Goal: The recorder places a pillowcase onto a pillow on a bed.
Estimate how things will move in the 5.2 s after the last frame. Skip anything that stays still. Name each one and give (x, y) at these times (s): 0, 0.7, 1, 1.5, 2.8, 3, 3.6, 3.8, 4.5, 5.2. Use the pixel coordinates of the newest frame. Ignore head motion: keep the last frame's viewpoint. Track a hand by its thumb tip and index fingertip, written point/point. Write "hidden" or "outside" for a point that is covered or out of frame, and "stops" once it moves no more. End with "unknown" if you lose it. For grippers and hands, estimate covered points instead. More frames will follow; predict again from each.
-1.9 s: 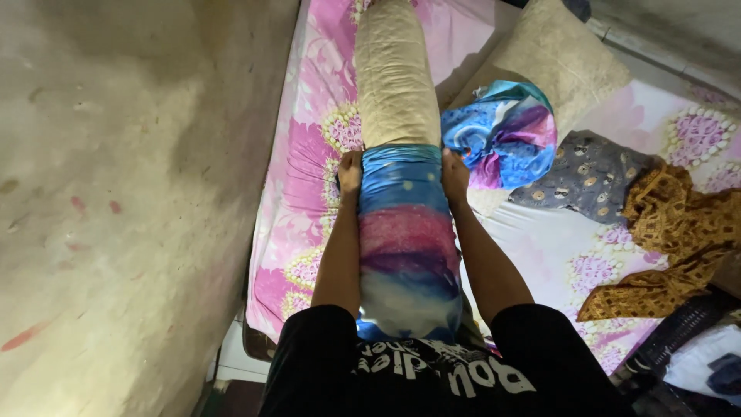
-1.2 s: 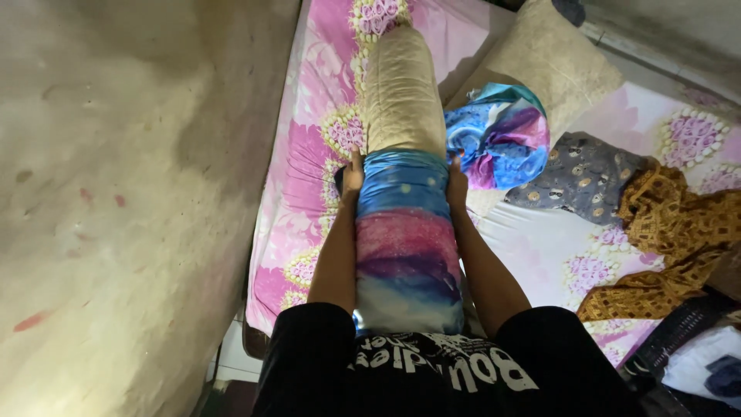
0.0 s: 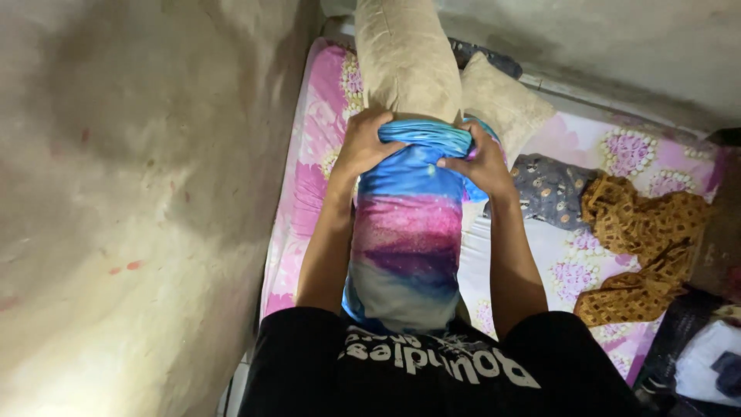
long beige bolster pillow: (415, 110) (401, 137) (397, 146) (397, 147) (412, 166) (413, 160) (432, 129) (436, 103) (404, 91) (377, 94)
blue and pink bolster cover: (408, 226) (397, 237) (394, 236) (393, 224) (410, 244) (411, 244) (420, 228) (417, 213) (385, 207) (383, 186)
left hand: (409, 147)/(390, 128) (382, 168)/(379, 152) (376, 185)/(378, 165) (381, 170)/(378, 155) (384, 185)/(382, 179) (382, 179)/(378, 176) (384, 157)/(383, 156) (381, 139)/(384, 124) (370, 134)/(348, 116) (381, 117)/(376, 104)
right hand: (435, 167)/(452, 136) (414, 192)/(426, 152) (413, 184)/(417, 175) (410, 178)/(414, 159) (446, 198)/(447, 189) (450, 192)/(446, 189) (478, 168)/(474, 170) (487, 160)/(480, 152) (435, 161)/(442, 146) (393, 174)/(388, 142)

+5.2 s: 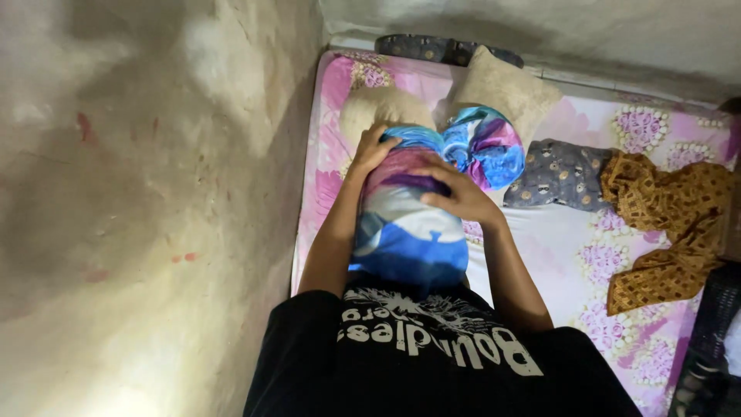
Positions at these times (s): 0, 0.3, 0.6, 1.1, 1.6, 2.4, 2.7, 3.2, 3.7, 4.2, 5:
long beige bolster pillow: (396, 120) (378, 136) (379, 131) (414, 203) (403, 211) (419, 204) (410, 192) (432, 203) (425, 197) (439, 208) (443, 199)
blue and pink bolster cover: (408, 208) (398, 212) (413, 200) (419, 163) (432, 180) (453, 223) (432, 228) (436, 244) (436, 237) (421, 243) (417, 217)
left hand: (400, 140)/(394, 128) (396, 155)/(384, 141) (405, 176)/(395, 148) (370, 154)/(372, 117) (395, 145)/(390, 130) (413, 155)/(425, 131) (401, 181)/(379, 156) (392, 169)/(397, 148) (387, 183)/(379, 171) (412, 165)/(418, 143) (385, 168)/(389, 151)
right hand: (420, 198)/(412, 167) (405, 214)/(401, 200) (426, 161)/(428, 160) (438, 111)/(437, 110) (435, 108)/(437, 110) (420, 152)/(415, 140) (431, 139)/(435, 129) (417, 156)/(402, 128) (439, 151)/(435, 138) (421, 169)/(416, 132) (439, 151)/(429, 125)

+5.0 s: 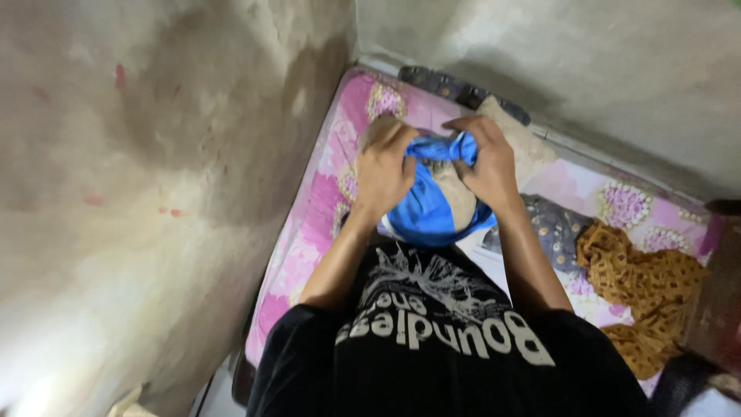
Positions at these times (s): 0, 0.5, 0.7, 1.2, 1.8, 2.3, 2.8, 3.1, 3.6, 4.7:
long beige bolster pillow: (452, 191) (454, 200) (437, 197) (450, 203) (444, 206) (453, 218) (453, 213) (453, 212) (451, 201) (458, 211)
blue and pink bolster cover: (425, 203) (428, 203) (409, 195) (419, 211) (421, 195) (439, 201) (428, 197) (433, 198) (422, 205) (430, 206)
left hand: (407, 151)/(415, 135) (438, 168)/(422, 132) (411, 152)/(415, 140) (439, 156)/(443, 146) (421, 155)/(422, 143) (452, 171)/(434, 142) (420, 171)/(430, 146) (439, 173)/(442, 156) (414, 161)/(423, 145) (426, 165)/(430, 150)
right hand: (456, 150)/(454, 122) (452, 144)/(454, 133) (456, 148)/(464, 140) (442, 160)/(442, 139) (449, 156)/(455, 147) (460, 160)/(456, 140) (445, 170)/(443, 137) (452, 165)/(444, 147) (453, 158)/(451, 131) (439, 161)/(442, 144)

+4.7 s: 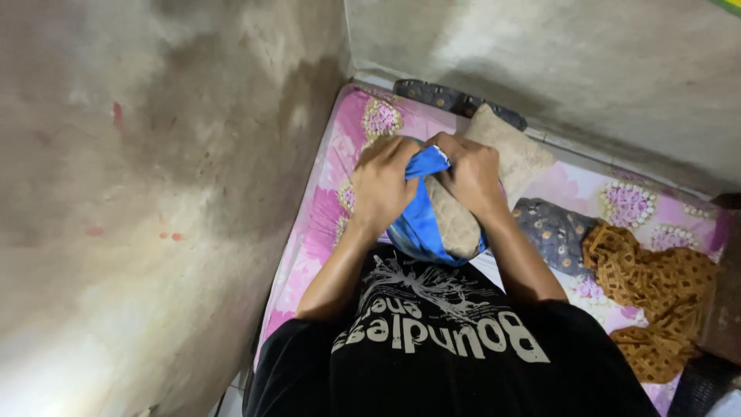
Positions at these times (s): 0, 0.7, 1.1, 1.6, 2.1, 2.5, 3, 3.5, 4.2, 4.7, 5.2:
long beige bolster pillow: (448, 212) (444, 208) (433, 202) (435, 214) (414, 210) (398, 196) (395, 195) (387, 171) (381, 146) (395, 133) (394, 142)
blue and pink bolster cover: (420, 208) (411, 216) (399, 208) (404, 218) (398, 214) (406, 206) (406, 213) (399, 211) (401, 227) (396, 232) (398, 244)
left hand: (414, 169)/(417, 154) (413, 165)/(418, 148) (394, 178)/(395, 158) (418, 167)/(417, 157) (381, 163)/(376, 164) (399, 184)/(393, 185) (391, 186)/(389, 188) (386, 167)/(385, 169) (395, 174)/(392, 173) (362, 134)/(360, 130) (363, 138)/(359, 151)
right hand: (428, 164)/(429, 147) (433, 173)/(419, 136) (439, 148)/(431, 134) (428, 174)/(429, 158) (417, 217)/(408, 201) (384, 247)/(376, 233) (376, 249)/(366, 231) (383, 266)/(351, 229) (397, 143)/(398, 136) (387, 170)/(389, 159) (405, 172)/(406, 158)

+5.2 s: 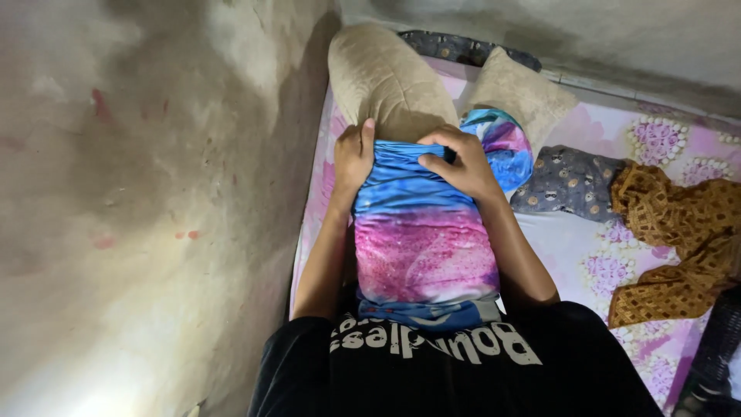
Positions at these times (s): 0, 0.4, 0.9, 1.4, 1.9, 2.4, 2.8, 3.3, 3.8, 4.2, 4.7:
long beige bolster pillow: (405, 125) (399, 125) (405, 134) (422, 122) (419, 143) (416, 115) (435, 105) (426, 130) (404, 124) (397, 120) (427, 113)
blue and pink bolster cover: (421, 235) (429, 229) (437, 234) (424, 228) (429, 231) (423, 224) (426, 217) (429, 235) (423, 228) (416, 226) (420, 214)
left hand: (371, 123)/(368, 136) (383, 143)/(377, 163) (397, 166)/(392, 172) (407, 146)/(399, 141) (432, 161)/(422, 167) (413, 142)/(412, 140) (390, 136)/(384, 132) (442, 153)/(434, 158) (430, 152)/(424, 156) (410, 144)/(407, 147) (375, 137)/(380, 138)
right hand: (421, 161)/(421, 145) (438, 153)/(439, 137) (452, 173)/(463, 161) (427, 151)/(440, 143) (448, 159)/(448, 156) (463, 123)/(455, 128) (444, 105)/(447, 122) (445, 134)/(443, 150) (445, 145)/(436, 145) (435, 135)/(421, 138) (452, 105)/(461, 130)

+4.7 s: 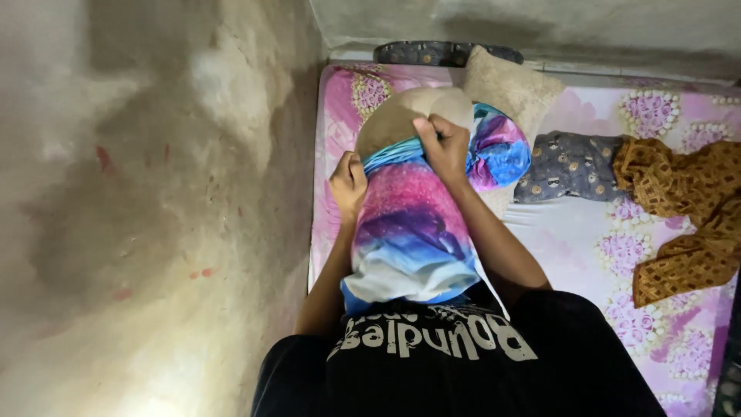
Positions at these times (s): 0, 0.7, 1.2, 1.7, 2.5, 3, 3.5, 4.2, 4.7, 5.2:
long beige bolster pillow: (399, 127) (390, 148) (392, 155) (411, 148) (408, 161) (415, 168) (405, 150) (399, 163) (410, 158) (391, 151)
blue and pink bolster cover: (409, 226) (419, 240) (426, 240) (411, 241) (424, 245) (416, 242) (446, 242) (429, 236) (443, 231) (447, 230)
left hand: (354, 158)/(360, 158) (405, 173)/(401, 171) (407, 176)/(404, 175) (398, 170)/(386, 167) (419, 178)/(413, 184) (374, 175)/(370, 184) (427, 161)/(423, 177) (375, 188)/(375, 190) (391, 181)/(390, 185) (427, 159)/(423, 165)
right hand: (421, 117)/(435, 139) (396, 160)/(405, 168) (431, 161)/(426, 173) (427, 160)/(426, 175) (435, 186)/(441, 195) (448, 181)/(451, 202) (428, 196)/(429, 159) (421, 179)/(431, 168) (463, 170)/(475, 166) (461, 166)/(459, 155)

